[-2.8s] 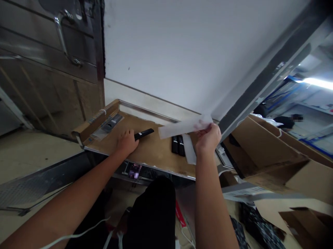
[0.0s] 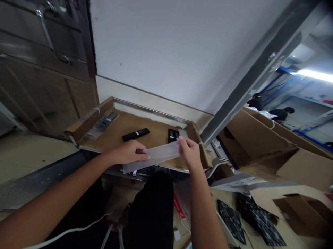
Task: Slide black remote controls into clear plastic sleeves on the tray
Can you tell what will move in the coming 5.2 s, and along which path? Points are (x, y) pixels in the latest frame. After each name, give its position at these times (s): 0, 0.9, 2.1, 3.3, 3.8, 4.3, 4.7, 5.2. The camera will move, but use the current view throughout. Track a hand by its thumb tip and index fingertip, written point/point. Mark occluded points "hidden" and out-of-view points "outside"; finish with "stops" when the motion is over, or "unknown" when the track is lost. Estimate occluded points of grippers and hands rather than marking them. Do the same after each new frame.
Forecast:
black remote control: (136, 134) (136, 134) (136, 134) (136, 134) (136, 134) (136, 134) (137, 134) (149, 134)
clear plastic sleeve: (152, 156) (158, 146) (186, 143) stops
left hand: (149, 157)/(144, 160) (137, 148)/(138, 140) (120, 189)/(122, 190) (124, 197)/(123, 199) (124, 200)/(123, 202) (126, 197)/(125, 200) (134, 142)/(131, 133) (150, 135)/(148, 134)
right hand: (180, 136)/(179, 146) (191, 135)/(188, 143) (187, 160)/(189, 162) (170, 150)/(168, 155) (177, 130)/(177, 130) (166, 134)/(164, 133) (159, 136)/(156, 139) (155, 137)/(154, 139)

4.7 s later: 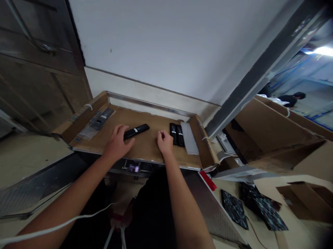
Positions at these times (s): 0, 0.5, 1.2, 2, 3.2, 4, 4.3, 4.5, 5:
black remote control: (135, 131) (148, 131) (154, 134) (168, 133) (165, 131) stops
black remote control: (102, 118) (102, 118) (102, 118) (102, 118) (121, 126) (127, 127) (127, 128) (127, 126) (126, 121)
clear plastic sleeve: (97, 123) (97, 123) (97, 123) (97, 123) (115, 128) (123, 129) (122, 129) (123, 128) (124, 123)
left hand: (132, 141)/(129, 131) (150, 132)/(148, 130) (150, 144)/(155, 132) (162, 141)/(165, 134) (124, 129)/(122, 122) (129, 130)/(127, 125) (129, 130)/(127, 125) (129, 129)/(125, 123) (127, 126)/(123, 120)
right hand: (160, 132)/(157, 135) (155, 134)/(154, 135) (157, 132)/(158, 137) (155, 135)/(155, 138) (141, 134)/(143, 134) (140, 121)/(139, 122) (142, 120)/(140, 118) (140, 115)/(140, 113) (138, 109)/(138, 115)

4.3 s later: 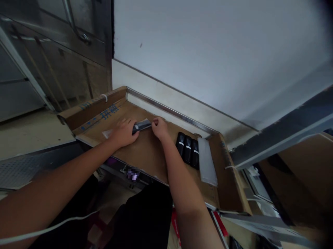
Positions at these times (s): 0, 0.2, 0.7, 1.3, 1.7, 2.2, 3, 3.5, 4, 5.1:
black remote control: (136, 128) (137, 126) (138, 120) (140, 121) (139, 119) (143, 121) (141, 123) (130, 121) stops
clear plastic sleeve: (131, 129) (131, 127) (134, 122) (137, 122) (136, 120) (150, 116) (168, 115) (169, 120) (152, 126) (150, 130)
left hand: (138, 131)/(137, 125) (138, 130)/(136, 122) (137, 126)/(135, 119) (137, 128)/(137, 117) (136, 126)/(136, 113) (138, 128)/(138, 118) (135, 127)/(135, 122) (134, 123)/(129, 118) (146, 134)/(145, 123) (139, 129)/(140, 120)
right hand: (154, 123)/(152, 121) (154, 117)/(155, 115) (153, 110)/(152, 117) (160, 109)/(158, 113) (156, 110)/(158, 115) (170, 107)/(170, 111) (195, 111)/(193, 114) (192, 114)/(191, 117) (172, 111)/(172, 114) (164, 118)/(166, 127)

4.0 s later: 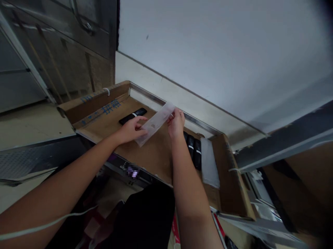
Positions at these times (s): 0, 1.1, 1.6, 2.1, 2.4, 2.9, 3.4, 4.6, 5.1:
left hand: (149, 131)/(147, 120) (142, 126)/(143, 117) (137, 117)/(134, 111) (136, 117)/(137, 116) (137, 120)/(137, 116) (136, 120)/(137, 116) (136, 120)/(137, 116) (135, 120)/(137, 117) (138, 119)/(140, 118)
right hand: (177, 109)/(176, 112) (168, 116)/(168, 126) (175, 112)/(175, 122) (178, 112)/(177, 117) (181, 111)/(179, 113) (179, 112)/(178, 118) (178, 111)/(176, 119) (189, 110)/(180, 117) (181, 111)/(179, 120)

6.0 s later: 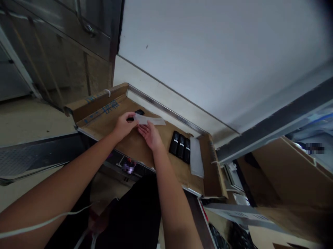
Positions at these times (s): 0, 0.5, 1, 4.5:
clear plastic sleeve: (149, 120) (172, 136) (197, 157) (196, 156)
left hand: (140, 122)/(136, 116) (141, 120)/(137, 123) (142, 123)/(139, 125) unknown
right hand: (147, 121)/(145, 123) (172, 145)/(172, 144) (198, 173)/(198, 175) (168, 153)/(166, 158)

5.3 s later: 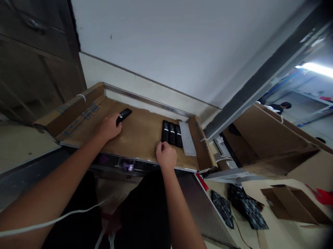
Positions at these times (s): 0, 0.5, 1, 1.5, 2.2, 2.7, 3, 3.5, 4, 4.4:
black remote control: (120, 118) (121, 119) (122, 118) (122, 120) (126, 124) (125, 124) (126, 126) (127, 126) (126, 125) (116, 118)
left hand: (120, 123)/(121, 116) (121, 123)/(122, 118) (122, 122)/(123, 118) (124, 123)/(122, 118) (125, 128)/(125, 121) (128, 127)/(126, 122) (128, 129)/(127, 124) (127, 129)/(126, 125) (131, 129)/(127, 126) (125, 118)/(119, 117)
right hand: (161, 144)/(160, 148) (161, 144)/(160, 148) (161, 144)/(160, 148) (161, 144)/(160, 148) (160, 144)/(160, 148) (161, 146)/(160, 148) (161, 144)/(161, 148) (161, 144)/(161, 147) (161, 145)/(161, 147) (170, 148)/(167, 149)

